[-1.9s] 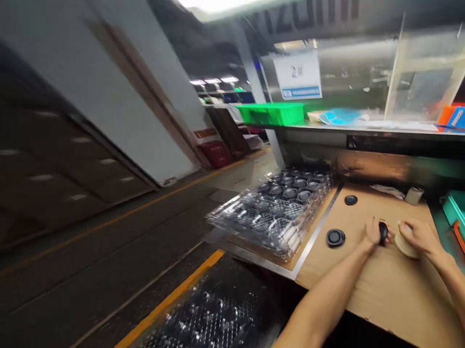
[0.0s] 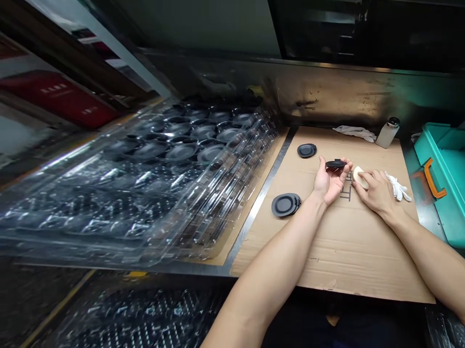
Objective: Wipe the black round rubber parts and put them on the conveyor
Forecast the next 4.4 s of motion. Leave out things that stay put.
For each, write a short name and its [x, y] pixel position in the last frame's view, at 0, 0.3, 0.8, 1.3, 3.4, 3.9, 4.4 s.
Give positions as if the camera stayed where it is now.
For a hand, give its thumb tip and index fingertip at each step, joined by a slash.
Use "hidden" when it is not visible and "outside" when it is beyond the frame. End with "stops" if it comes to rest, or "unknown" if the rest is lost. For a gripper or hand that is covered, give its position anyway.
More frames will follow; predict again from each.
black round rubber part: [335, 165] [341, 164] [348, 171] [336, 170] hidden hidden hidden
stack of black round rubber parts: [286, 205] [286, 205] [286, 205] [286, 205] hidden [351, 346] [346, 301]
cream half-round sponge: [359, 176] [359, 177] [364, 180] [362, 173] [368, 188] stops
left hand: [323, 155]/[341, 156] [338, 153]/[340, 155] [351, 162]/[340, 149] [329, 159]/[342, 164] unknown
right hand: [355, 183]/[357, 176] [355, 183]/[358, 176] [358, 183]/[357, 175] [357, 179]/[358, 170] outside [464, 280]/[463, 282] outside

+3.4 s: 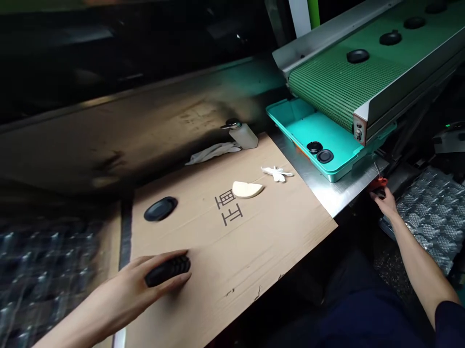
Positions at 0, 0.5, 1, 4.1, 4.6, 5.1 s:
stack of black round rubber parts: hidden [316, 301] [314, 273] outside outside outside
orange-handled cutters: [379, 184] [382, 184] [399, 216] hidden hidden hidden
right hand: [374, 190]/[378, 185] [367, 188]/[371, 189] [399, 233]/[396, 222] unknown

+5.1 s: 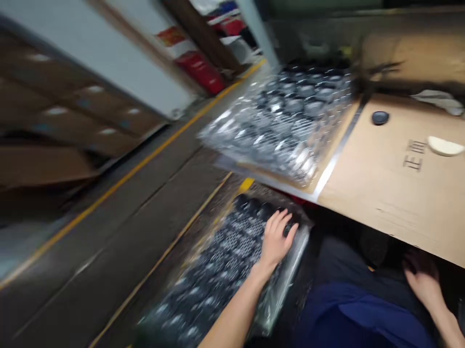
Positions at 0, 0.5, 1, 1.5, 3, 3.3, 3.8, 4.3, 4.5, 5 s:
cream half-round sponge: [445, 146] [445, 146] hidden hidden [437, 143] [453, 137] outside outside outside outside
black round rubber part: hidden outside outside outside [431, 142] [427, 142] [427, 147] [428, 152] stops
left hand: [297, 225]/[296, 214] [424, 263]/[449, 279] outside outside [419, 140]/[438, 139] [417, 140]/[433, 141] stops
right hand: [403, 271]/[400, 267] [446, 176]/[449, 161] unknown

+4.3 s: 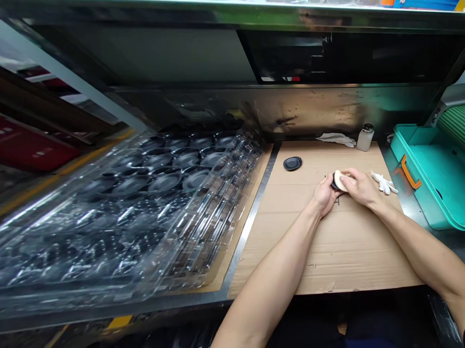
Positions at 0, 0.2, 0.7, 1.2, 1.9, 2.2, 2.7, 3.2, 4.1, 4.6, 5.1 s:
cream half-round sponge: [340, 181] [347, 176] [357, 169] [349, 186] stops
small white cloth: [384, 183] [384, 183] [384, 183] [375, 175] [346, 183] [346, 182] [347, 183] [348, 183] [371, 173] [373, 174] [383, 184]
black round rubber part: [336, 183] [339, 181] [337, 181] [321, 180] [342, 195] [345, 196] [346, 198] [347, 199] [328, 184] [329, 181] [328, 178]
left hand: [330, 173]/[339, 174] [331, 174]/[341, 174] [328, 173]/[339, 172] [309, 171]/[331, 172] [336, 171]/[347, 195] [341, 172]/[349, 198] [342, 174]/[349, 199] [344, 176]/[349, 202] [319, 174]/[341, 179] [322, 164]/[334, 167] [345, 177]/[322, 154]
right hand: [344, 179]/[340, 175] [343, 177]/[341, 172] [353, 170]/[355, 164] [373, 172]/[375, 173] [345, 186]/[342, 189] [348, 187]/[348, 193] [349, 188]/[351, 194] [350, 189]/[352, 196] [364, 169]/[362, 174] [366, 172]/[365, 165] [346, 189]/[345, 179]

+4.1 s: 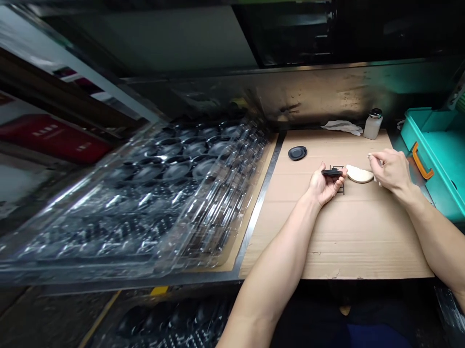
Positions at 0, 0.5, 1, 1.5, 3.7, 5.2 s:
cream half-round sponge: [359, 174] [359, 174] [350, 175] [350, 173] hidden [356, 157]
small white cloth: [378, 162] [380, 163] [392, 174] stops
black round rubber part: hidden hidden hidden hidden [452, 114] [346, 168]
left hand: [323, 163]/[346, 169] [326, 152]/[338, 156] [349, 166]/[326, 142] [328, 164]/[328, 169] outside/[458, 106] [341, 162]/[350, 160]
right hand: [371, 157]/[368, 163] [372, 161]/[372, 154] [351, 178]/[350, 168] [352, 178]/[350, 169] [353, 180]/[351, 176] [352, 167]/[350, 159]

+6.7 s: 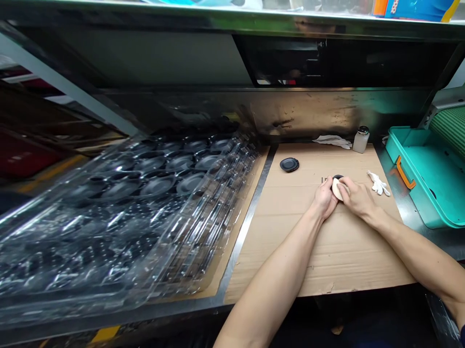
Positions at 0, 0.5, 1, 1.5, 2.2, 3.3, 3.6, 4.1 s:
cream half-round sponge: [338, 189] [354, 175] [353, 181] [358, 183] hidden hidden hidden hidden
small white cloth: [379, 184] [379, 184] [379, 184] [371, 176] [346, 184] [348, 184] [349, 182] [349, 180]
black round rubber part: [339, 181] [335, 181] [322, 181] [323, 181] [340, 193] [339, 192] [341, 195] [343, 196]
left hand: [331, 175]/[340, 174] [326, 173]/[339, 173] [306, 174]/[331, 171] [317, 174]/[331, 173] [332, 169]/[349, 191] [335, 178]/[346, 190] [338, 181]/[347, 194] [341, 184]/[348, 196]
right hand: [343, 180]/[342, 178] [356, 170]/[356, 168] [354, 176]/[354, 176] [370, 175]/[370, 175] [346, 184]/[345, 187] [344, 184]/[342, 186] [346, 186]/[345, 189] [349, 188]/[350, 193]

